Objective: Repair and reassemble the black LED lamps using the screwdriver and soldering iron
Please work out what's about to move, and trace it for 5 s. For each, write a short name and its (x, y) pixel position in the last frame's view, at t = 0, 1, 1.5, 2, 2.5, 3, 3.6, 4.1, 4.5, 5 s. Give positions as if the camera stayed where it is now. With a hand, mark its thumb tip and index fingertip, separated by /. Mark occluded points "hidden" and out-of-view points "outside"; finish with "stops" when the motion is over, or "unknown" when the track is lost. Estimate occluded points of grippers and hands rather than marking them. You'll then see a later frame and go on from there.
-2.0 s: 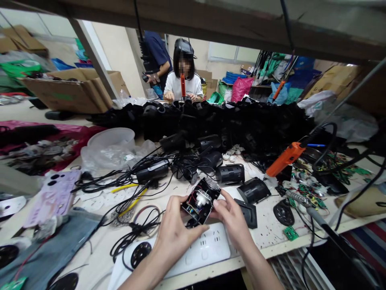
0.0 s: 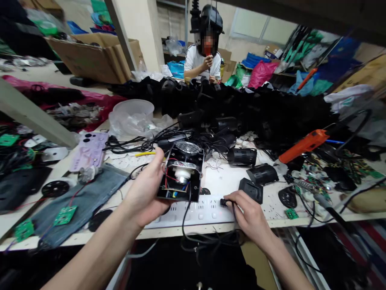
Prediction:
black lamp housing: (182, 173) (194, 190) (195, 196) (195, 197) (195, 196) (198, 201) (200, 191) (201, 183) (201, 183) (205, 186)
LED and motor module: (183, 172) (196, 184) (197, 190) (198, 190) (197, 189) (201, 194) (201, 186) (201, 181) (201, 179) (205, 180)
left hand: (164, 148)/(190, 157) (188, 177)/(202, 182) (190, 180)/(200, 186) (191, 181)/(201, 186) (190, 180)/(202, 189) (192, 182)/(209, 196) (193, 175)/(205, 183) (195, 170)/(209, 177) (193, 168)/(208, 176) (196, 168)/(211, 176)
right hand: (232, 202)/(224, 201) (232, 207)/(221, 208) (230, 207)/(222, 206) (230, 206)/(223, 204) (229, 206)/(223, 205) (230, 206)/(223, 204) (231, 205)/(225, 209) (226, 209)/(225, 209) (232, 212)/(223, 207) (233, 211)/(223, 205)

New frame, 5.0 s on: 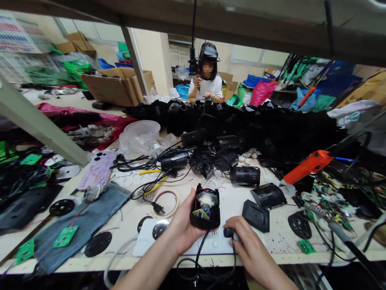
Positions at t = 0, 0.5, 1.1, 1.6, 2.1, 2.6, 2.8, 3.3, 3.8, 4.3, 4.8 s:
black lamp housing: (206, 209) (208, 207) (203, 199) (204, 202) (198, 216) (202, 215) (204, 214) (200, 216) (200, 216) (212, 203) (212, 201)
black power cord with plug: (228, 233) (200, 261) stops
LED and motor module: (206, 201) (209, 205) (206, 203) (205, 208) (197, 217) (199, 224) (201, 225) (198, 226) (199, 228) (211, 210) (211, 207)
left hand: (197, 188)/(212, 198) (200, 196)/(212, 195) (195, 196)/(197, 188) (205, 213)/(205, 198) (207, 236)/(204, 208) (207, 240)/(203, 201) (209, 242)/(205, 202) (205, 251)/(213, 225) (203, 249)/(207, 224) (219, 225)/(214, 204) (221, 218)/(214, 199)
right hand: (237, 239)/(225, 231) (212, 206)/(210, 213) (200, 214)/(206, 224) (205, 223)/(200, 235) (227, 227)/(217, 222) (209, 236)/(194, 232) (208, 238)/(196, 232) (214, 238)/(202, 232) (213, 242)/(200, 239) (228, 215)/(219, 219) (228, 210)/(220, 215)

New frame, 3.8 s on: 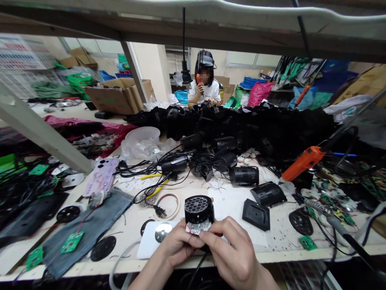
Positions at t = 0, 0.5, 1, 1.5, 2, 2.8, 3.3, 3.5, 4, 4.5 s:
black lamp housing: (199, 215) (211, 203) (211, 201) (205, 205) (206, 206) (208, 205) stops
LED and motor module: (198, 227) (210, 210) (210, 207) (205, 210) (204, 214) (206, 213) (207, 212) (209, 207) stops
left hand: (203, 248)/(207, 223) (218, 223)/(214, 204) (220, 217)/(213, 199) (194, 221)/(213, 197) (195, 184)/(218, 195) (196, 182)/(219, 196) (197, 181)/(219, 194) (198, 182)/(217, 193) (197, 182)/(212, 190) (198, 182)/(211, 189)
right hand: (212, 239)/(199, 236) (226, 213)/(218, 218) (226, 209)/(219, 214) (219, 219)/(212, 217) (216, 224)/(210, 223) (216, 224)/(209, 223) (220, 220)/(211, 220) (224, 214)/(217, 217) (222, 210)/(215, 214) (225, 208)/(218, 212)

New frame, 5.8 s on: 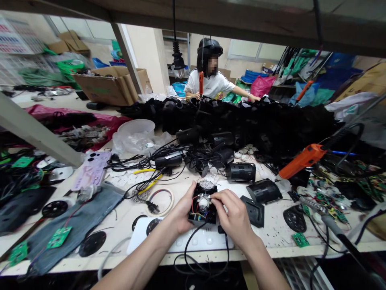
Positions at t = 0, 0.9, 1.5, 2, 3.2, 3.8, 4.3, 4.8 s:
black lamp housing: (203, 204) (206, 211) (211, 207) (225, 204) (234, 205) (215, 192) (219, 188) (219, 188)
LED and motor module: (204, 201) (206, 202) (211, 203) (225, 200) (237, 198) (257, 212) (257, 210) (252, 211)
orange electric screwdriver: (302, 161) (302, 161) (302, 161) (302, 161) (302, 161) (302, 161) (305, 159) (318, 178)
left hand: (197, 181)/(208, 195) (198, 183)/(214, 197) (205, 182)/(217, 197) (222, 180)/(228, 196) (233, 179)/(236, 189) (216, 174)/(213, 173) (261, 227)/(258, 197) (249, 218)/(256, 204)
right hand: (216, 199)/(211, 201) (222, 201)/(215, 204) (222, 203)/(222, 207) (236, 202)/(235, 207) (253, 202)/(252, 204) (273, 224)/(263, 220) (288, 163)/(320, 160) (314, 180)/(295, 174)

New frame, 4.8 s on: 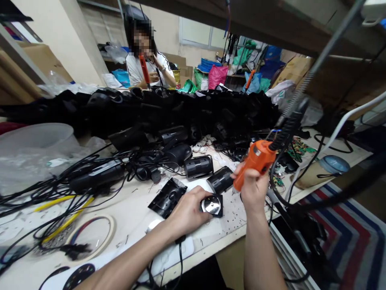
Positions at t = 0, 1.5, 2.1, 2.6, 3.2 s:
orange electric screwdriver: (255, 164) (250, 189) (246, 189) (242, 187) (248, 188)
left hand: (208, 215)/(214, 198) (212, 215)/(214, 204) (210, 213)/(214, 205) (211, 214)/(216, 203) (221, 219)/(218, 200)
right hand: (251, 167)/(239, 162) (268, 197)/(230, 181) (271, 194)/(229, 177) (267, 190)/(228, 181) (275, 197)/(233, 176)

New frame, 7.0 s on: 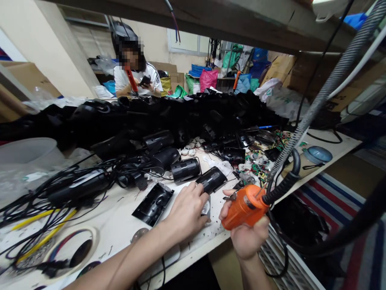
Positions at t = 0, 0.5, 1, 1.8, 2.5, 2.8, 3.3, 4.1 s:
orange electric screwdriver: (246, 207) (239, 202) (236, 200) (232, 196) (230, 195) (234, 196) stops
left hand: (208, 216)/(206, 205) (207, 220)/(207, 200) (207, 221)/(209, 198) (208, 220)/(209, 201) (202, 214)/(208, 199) (205, 219)/(213, 193) (205, 220)/(212, 198) (200, 213)/(203, 198)
right hand: (267, 214)/(229, 193) (259, 208)/(224, 191) (252, 202)/(222, 189) (247, 197)/(220, 186) (244, 195)/(218, 186) (248, 196)/(221, 186) (247, 195)/(221, 185) (252, 199)/(223, 185)

